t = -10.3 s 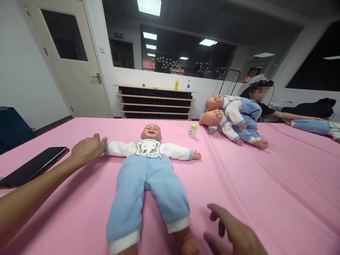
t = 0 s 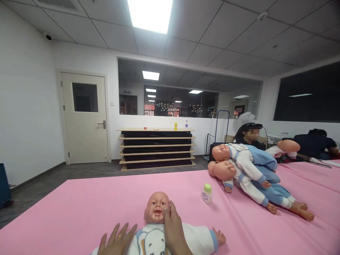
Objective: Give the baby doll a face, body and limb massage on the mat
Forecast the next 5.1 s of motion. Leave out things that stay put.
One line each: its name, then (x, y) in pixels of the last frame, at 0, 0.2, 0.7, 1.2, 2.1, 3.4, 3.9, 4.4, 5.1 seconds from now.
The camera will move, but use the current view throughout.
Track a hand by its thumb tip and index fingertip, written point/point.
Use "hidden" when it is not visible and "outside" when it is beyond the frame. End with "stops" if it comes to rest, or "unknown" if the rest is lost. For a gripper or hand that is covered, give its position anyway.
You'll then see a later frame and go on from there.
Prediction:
baby doll in blue and white elephant outfit: (154, 241) (154, 241) (156, 242) (161, 237) (163, 236) outside outside outside outside
left hand: (123, 249)/(136, 222) (142, 203)/(141, 193) (147, 199)/(146, 193) (151, 203)/(147, 192) (151, 206)/(147, 193) (147, 202)/(146, 196) (154, 204)/(148, 193) (151, 205)/(148, 193) (148, 204)/(148, 194)
right hand: (166, 205)/(169, 199) (165, 203)/(168, 198) (163, 201)/(163, 191) (157, 205)/(165, 192) (160, 207)/(165, 192) (160, 208)/(164, 192) (160, 203)/(162, 190) stops

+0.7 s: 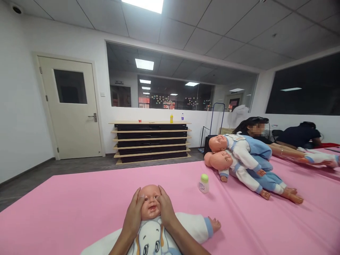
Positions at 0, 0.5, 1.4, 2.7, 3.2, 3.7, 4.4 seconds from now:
baby doll in blue and white elephant outfit: (151, 241) (157, 236) (159, 233) outside outside outside outside
left hand: (142, 193)/(141, 187) (146, 197)/(141, 186) (146, 201)/(142, 187) (142, 197)/(140, 190) (149, 199)/(143, 187) (146, 199)/(142, 188) (142, 199)/(143, 188)
right hand: (159, 194)/(159, 184) (152, 200)/(161, 186) (155, 202)/(161, 185) (155, 202)/(160, 185) (155, 197)/(158, 184) (156, 198)/(158, 184) (158, 197)/(160, 184)

